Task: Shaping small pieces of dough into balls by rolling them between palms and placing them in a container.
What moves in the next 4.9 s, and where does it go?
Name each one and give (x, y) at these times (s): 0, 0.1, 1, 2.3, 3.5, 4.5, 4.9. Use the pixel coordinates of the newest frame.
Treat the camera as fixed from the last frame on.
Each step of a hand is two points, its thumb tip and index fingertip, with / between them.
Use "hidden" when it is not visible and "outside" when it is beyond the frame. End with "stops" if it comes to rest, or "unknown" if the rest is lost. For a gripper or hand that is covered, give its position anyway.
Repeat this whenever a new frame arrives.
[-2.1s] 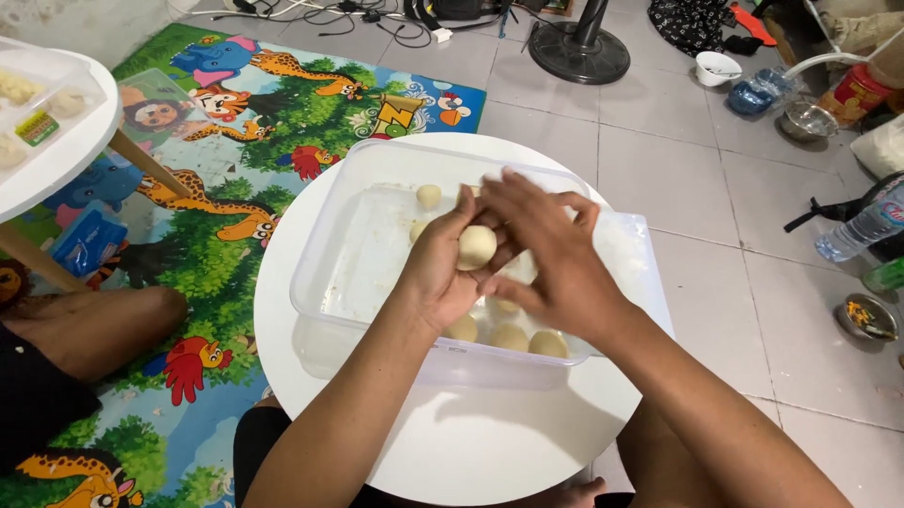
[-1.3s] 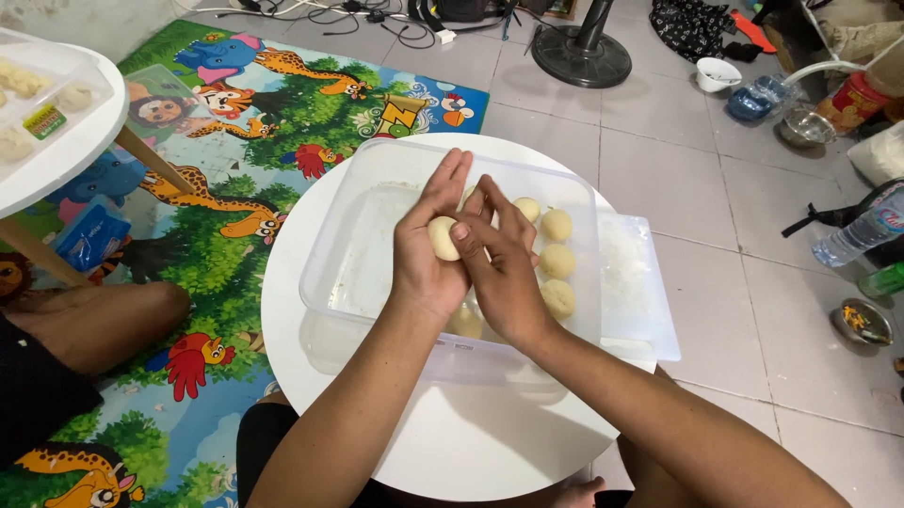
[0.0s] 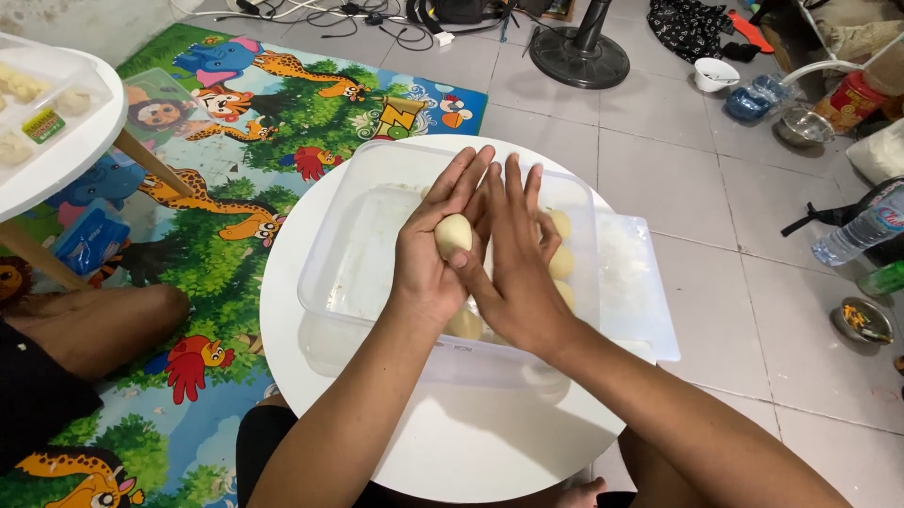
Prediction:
smooth dough ball: (453, 236) (460, 238) (462, 241) (463, 248) (454, 249) (461, 247) (464, 251)
left hand: (459, 199)/(469, 149) (461, 202)/(473, 161) (468, 196)/(475, 155) (440, 181)/(498, 172) (443, 185)/(481, 168) (459, 187)/(496, 182) (404, 184)/(496, 178)
right hand: (455, 249)/(493, 164) (452, 262)/(464, 172) (452, 264)/(486, 189) (436, 313)/(451, 185) (431, 295)/(444, 195) (430, 281)/(463, 211) (445, 327)/(447, 237)

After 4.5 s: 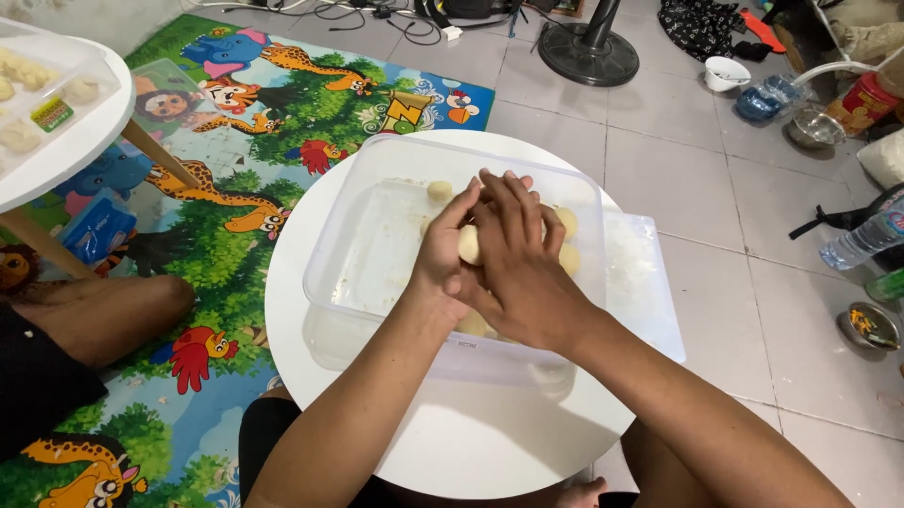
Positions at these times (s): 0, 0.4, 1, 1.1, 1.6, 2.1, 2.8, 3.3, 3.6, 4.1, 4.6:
smooth dough ball: (470, 244) (474, 248) (479, 253) (474, 248) (452, 242) (457, 242) (464, 248) (465, 237) (484, 231) (478, 231) (474, 231)
left hand: (469, 184)/(507, 179) (415, 180)/(507, 175) (470, 178)/(525, 191) (459, 168)/(516, 181) (432, 171)/(467, 144) (470, 206)/(470, 149) (454, 181)/(481, 157) (450, 174)/(465, 143) (469, 184)/(506, 168) (435, 177)/(487, 166) (448, 171)/(495, 167)
right hand: (440, 278)/(473, 208) (455, 323)/(457, 234) (456, 302)/(473, 239) (451, 306)/(472, 197) (452, 293)/(460, 207) (447, 278)/(460, 214) (459, 273)/(457, 226) (449, 276)/(484, 200) (458, 249)/(494, 177) (444, 340)/(451, 208) (484, 262)/(479, 193)

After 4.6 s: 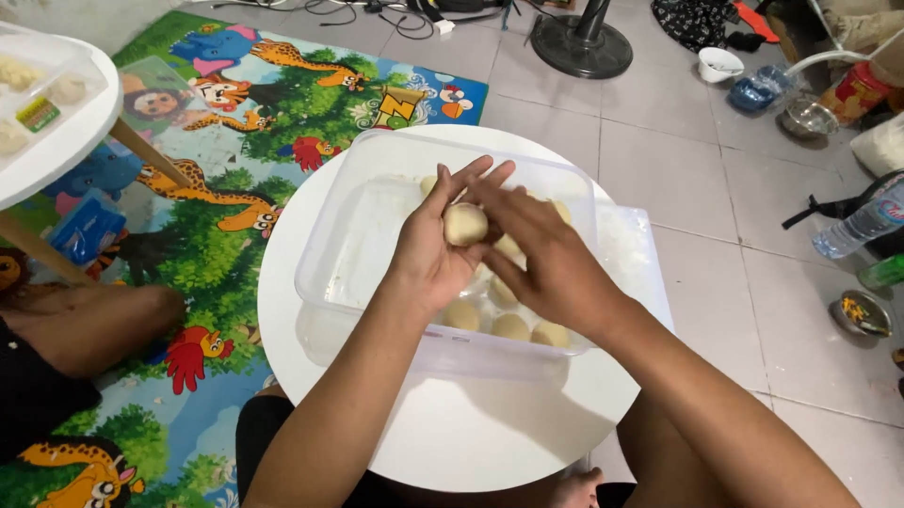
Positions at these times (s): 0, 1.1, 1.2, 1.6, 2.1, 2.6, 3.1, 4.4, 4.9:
smooth dough ball: (465, 224) (528, 217) (529, 222) (527, 254) (526, 260) (505, 223) (522, 210) (499, 235) (505, 253)
left hand: (438, 164)/(486, 159) (527, 217)/(541, 192) (529, 225)/(544, 194) (529, 245)/(543, 228) (524, 237)/(542, 236) (486, 194)/(508, 189) (501, 182)/(535, 196) (489, 190)/(519, 222) (518, 203)/(532, 236)
right hand: (475, 257)/(468, 186) (529, 238)/(548, 186) (538, 229)/(539, 194) (536, 245)/(532, 242) (536, 239)/(536, 223) (503, 239)/(503, 198) (514, 232)/(522, 183) (488, 263)/(489, 209) (509, 239)/(499, 242)

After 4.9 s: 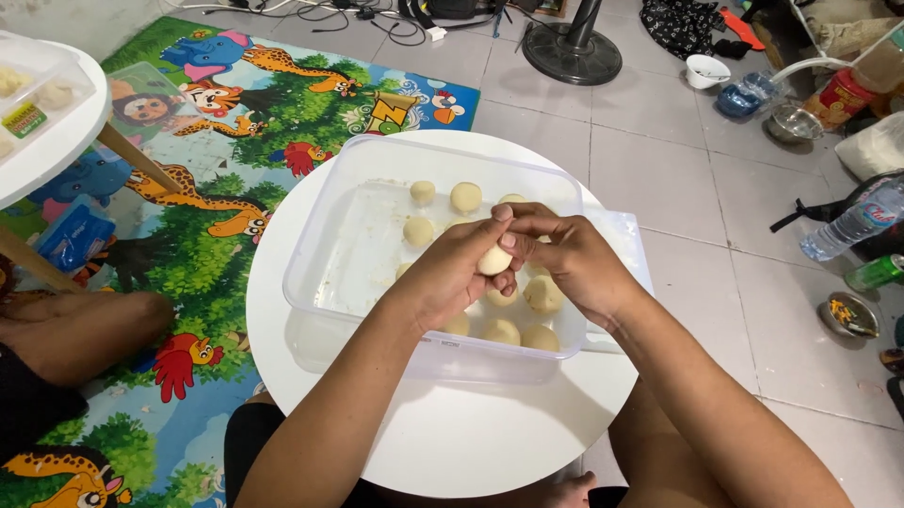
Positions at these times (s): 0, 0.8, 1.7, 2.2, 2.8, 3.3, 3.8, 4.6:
smooth dough ball: (494, 257) (484, 248) (467, 247) (467, 238) (431, 237) (439, 232) (450, 238) (439, 232)
left hand: (506, 208)/(520, 240) (491, 205)/(512, 204) (460, 191)/(459, 177) (464, 196)/(479, 181) (412, 175)/(431, 156) (445, 197)/(437, 142) (439, 174)/(482, 162) (411, 170)/(464, 160)
right hand: (497, 243)/(489, 247) (487, 242)/(478, 226) (457, 262)/(463, 217) (458, 247)/(476, 188) (419, 281)/(429, 213) (441, 282)/(472, 172) (446, 252)/(456, 177) (475, 302)/(451, 177)

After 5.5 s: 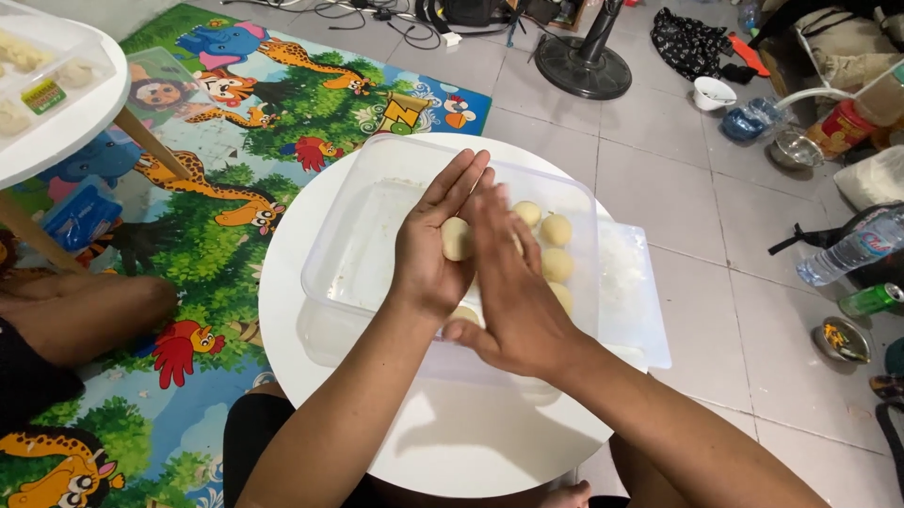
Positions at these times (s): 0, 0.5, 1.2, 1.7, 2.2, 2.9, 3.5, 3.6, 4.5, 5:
smooth dough ball: (456, 238) (460, 238) (483, 260) (479, 255) (494, 250) (480, 242) (457, 242) (459, 239) (455, 237) (462, 245)
left hand: (456, 185)/(469, 154) (441, 177)/(486, 168) (464, 190)/(512, 196) (493, 208)/(512, 174) (513, 204)/(532, 211) (485, 203)/(503, 176) (444, 180)/(504, 176) (444, 185)/(505, 179) (453, 189)/(468, 153) (430, 181)/(491, 176)
right hand: (443, 339)/(476, 205) (481, 292)/(480, 189) (482, 282)/(474, 233) (464, 273)/(470, 240) (482, 258)/(508, 218) (475, 250)/(487, 205) (422, 338)/(457, 203) (425, 342)/(465, 203) (450, 299)/(463, 211) (429, 345)/(442, 227)

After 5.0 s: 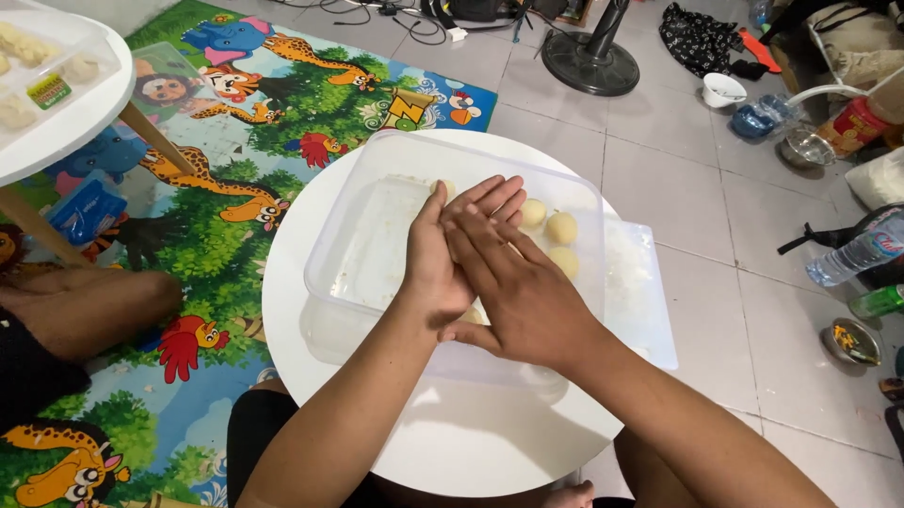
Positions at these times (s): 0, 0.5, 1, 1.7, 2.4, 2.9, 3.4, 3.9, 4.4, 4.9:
smooth dough ball: (469, 243) (476, 250) (476, 247) (440, 177) (385, 171) (396, 172) stops
large creased dough ball: (563, 299) (563, 299) (563, 299) (563, 299) (563, 299) (563, 299) (557, 301) (567, 244) (532, 226) (534, 219)
left hand: (436, 179)/(498, 174) (458, 185)/(517, 192) (451, 186)/(507, 185) (330, 138)/(359, 131) (348, 188)/(355, 187) (358, 190)/(366, 190) (403, 194)/(421, 205) (504, 197)/(518, 216) (547, 203)/(563, 196) (530, 202)/(546, 193)
right hand: (436, 342)/(448, 225) (470, 285)/(465, 221) (488, 263)/(487, 212) (429, 187)/(439, 174) (399, 182)/(387, 158) (535, 194)/(525, 184) (556, 317)/(554, 292) (575, 275)/(563, 218) (532, 255)/(548, 194) (538, 235)/(558, 199)

